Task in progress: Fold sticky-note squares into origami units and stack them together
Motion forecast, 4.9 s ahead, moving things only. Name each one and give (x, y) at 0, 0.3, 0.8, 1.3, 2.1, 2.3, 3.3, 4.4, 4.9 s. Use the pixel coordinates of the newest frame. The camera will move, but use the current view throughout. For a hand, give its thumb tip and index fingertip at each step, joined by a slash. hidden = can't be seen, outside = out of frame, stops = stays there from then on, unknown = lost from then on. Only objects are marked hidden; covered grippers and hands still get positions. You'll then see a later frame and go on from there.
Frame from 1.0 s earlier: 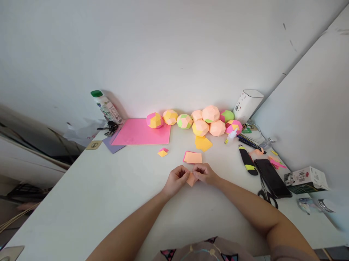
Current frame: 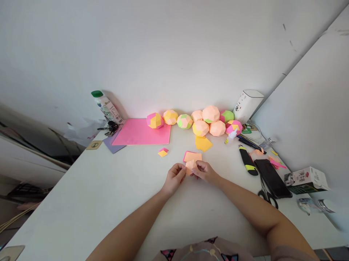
left hand: (186, 167)/(185, 171) (187, 168)/(186, 166) (189, 171)/(188, 166) (189, 171)/(189, 165) (189, 170)/(189, 166) (189, 170)/(188, 165) (189, 170)/(188, 165) (189, 169)/(190, 167) (189, 169)/(188, 171)
right hand: (192, 170)/(196, 172) (191, 171)/(193, 174) (192, 169)/(189, 170) (193, 169)/(191, 164) (192, 169)/(190, 166) (192, 169)/(191, 166) (193, 168)/(192, 167) (190, 171)/(188, 172) (190, 171)/(190, 175)

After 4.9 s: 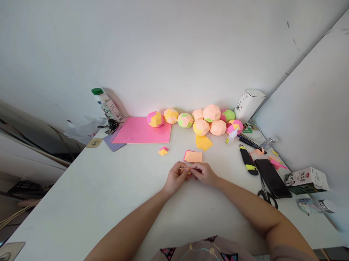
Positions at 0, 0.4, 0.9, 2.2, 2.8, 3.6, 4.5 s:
left hand: (189, 168)/(188, 170) (189, 169)/(188, 172) (190, 169)/(189, 172) (189, 169)/(189, 171) (189, 168)/(188, 171) (189, 168)/(187, 172) (189, 168)/(181, 174)

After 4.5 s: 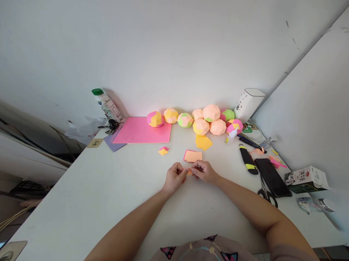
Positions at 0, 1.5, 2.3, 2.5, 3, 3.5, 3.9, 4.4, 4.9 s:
left hand: (189, 167)/(181, 173) (188, 166)/(188, 175) (188, 170)/(194, 169) (188, 171)/(195, 172) (190, 171)/(195, 175) (189, 170)/(196, 174) (189, 171)/(196, 175) (192, 171)/(195, 174) (191, 170)/(192, 173)
right hand: (192, 169)/(194, 171) (191, 173)/(187, 175) (191, 172)/(190, 173) (191, 170)/(193, 172) (190, 171)/(193, 173) (191, 170)/(193, 173) (192, 171)/(193, 173) (192, 168)/(194, 171) (192, 167)/(196, 170)

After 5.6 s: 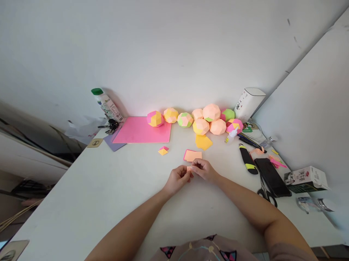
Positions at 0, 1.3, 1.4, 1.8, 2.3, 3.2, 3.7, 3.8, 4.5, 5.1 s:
left hand: (192, 171)/(191, 174) (190, 168)/(190, 172) (190, 168)/(188, 172) (188, 166)/(189, 172) (188, 166)/(191, 165) (190, 170)/(189, 162) (191, 172)/(192, 162) stops

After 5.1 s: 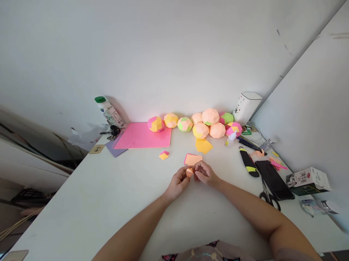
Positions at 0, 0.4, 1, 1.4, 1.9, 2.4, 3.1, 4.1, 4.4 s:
left hand: (191, 178)/(193, 168) (188, 171)/(192, 168) (190, 176)/(187, 163) (189, 172)/(189, 168) stops
right hand: (194, 174)/(197, 172) (193, 172)/(194, 174) (193, 171)/(189, 170) (192, 172)/(189, 170) (193, 172)/(192, 174) (192, 172)/(190, 173) (192, 172)/(189, 173) (193, 174)/(191, 177) (194, 174)/(191, 177)

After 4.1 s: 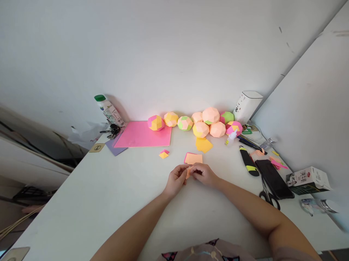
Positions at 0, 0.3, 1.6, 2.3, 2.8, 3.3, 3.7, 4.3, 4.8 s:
right hand: (193, 173)/(191, 176) (194, 173)/(191, 176) (192, 174)/(191, 175) (193, 172)/(192, 174) (192, 174)/(191, 167) (192, 175)/(191, 174) (194, 174)/(186, 169) (192, 175)/(191, 176) (191, 174)/(191, 175)

